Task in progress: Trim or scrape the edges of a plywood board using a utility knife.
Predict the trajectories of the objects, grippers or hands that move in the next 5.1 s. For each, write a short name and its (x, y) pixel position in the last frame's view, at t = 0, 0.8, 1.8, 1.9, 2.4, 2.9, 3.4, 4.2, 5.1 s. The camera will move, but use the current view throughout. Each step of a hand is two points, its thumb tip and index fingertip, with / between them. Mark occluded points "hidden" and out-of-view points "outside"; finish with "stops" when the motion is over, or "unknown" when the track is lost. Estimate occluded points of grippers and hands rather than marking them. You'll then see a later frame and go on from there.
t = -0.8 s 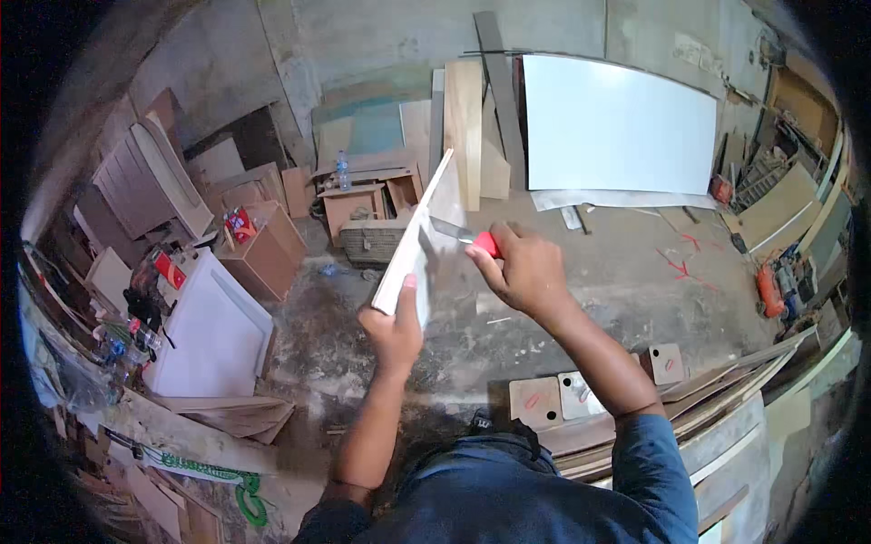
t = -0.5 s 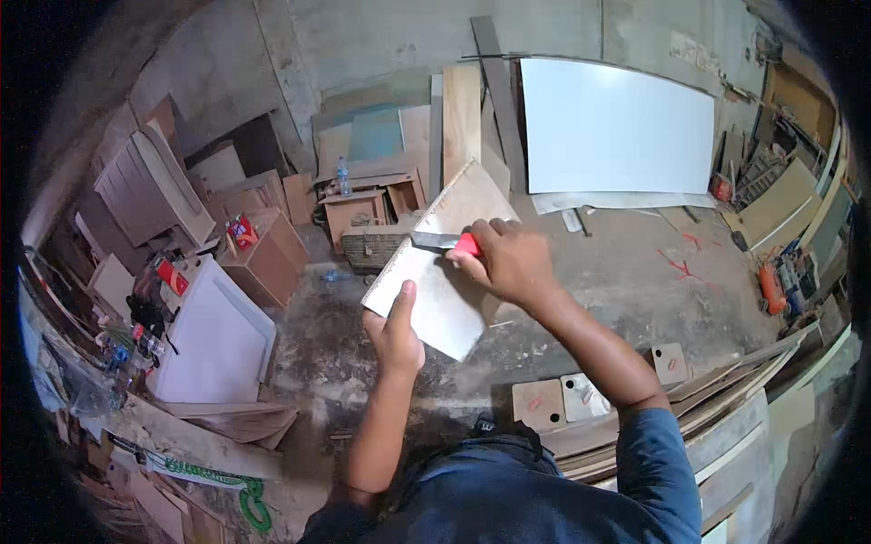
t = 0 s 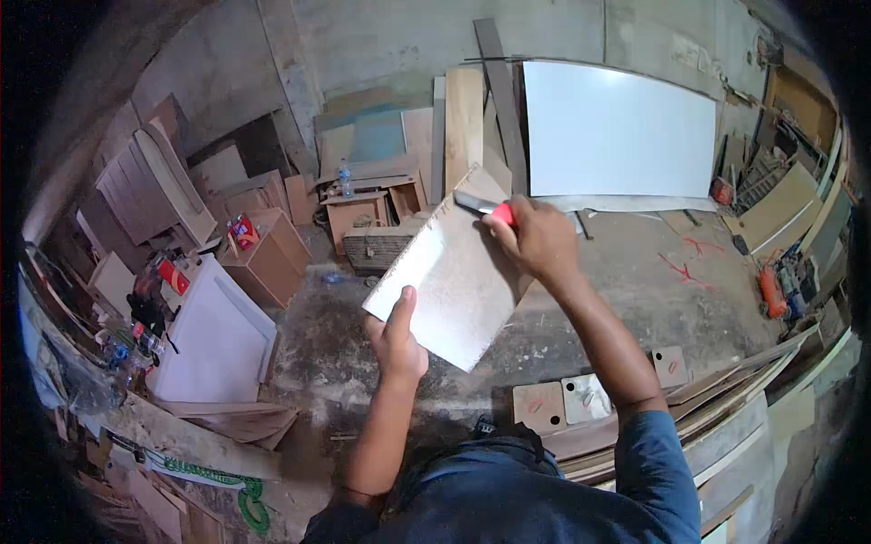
small white-faced plywood board: (450, 269) (447, 273) (436, 270) (443, 274) (451, 293) (430, 332) (438, 347) (446, 347) (444, 372)
red utility knife: (494, 209) (499, 202) (522, 178) (523, 184) (506, 246) (451, 295) (482, 280) (475, 278) (487, 271)
left hand: (409, 289)/(407, 272) (397, 295)/(397, 276) (399, 312)/(394, 295) (388, 308)/(384, 286) (382, 304)/(400, 288) (403, 311)/(431, 320) (413, 318)/(438, 337) (420, 319)/(445, 342) (422, 319)/(442, 345)
right hand: (486, 222)/(515, 219) (496, 205)/(524, 208) (528, 190)/(531, 183) (528, 193)/(531, 188) (493, 275)/(492, 265) (447, 309)/(471, 305) (462, 294)/(496, 281) (458, 295)/(494, 275) (472, 278)/(505, 275)

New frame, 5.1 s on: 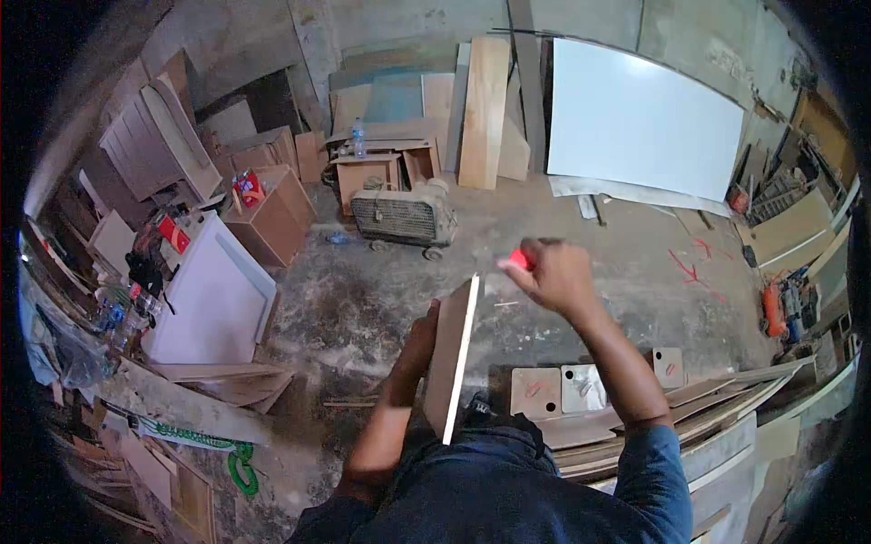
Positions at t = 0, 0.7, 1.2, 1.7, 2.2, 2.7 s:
small white-faced plywood board: (452, 358) (450, 306) (442, 316) (443, 318) (445, 319) (443, 326)
red utility knife: (514, 260) (529, 257) (533, 272) (532, 273) (550, 261) (534, 283)
left hand: (433, 300)/(451, 327) (373, 293)/(384, 293) (383, 308)/(370, 293) (375, 309)/(363, 290) (358, 317)/(358, 293) (364, 314)/(352, 292)
right hand: (498, 267)/(532, 266) (508, 276)/(514, 264) (518, 285)/(520, 280) (529, 283)/(536, 280) (545, 267)/(554, 275) (532, 292)/(542, 295)

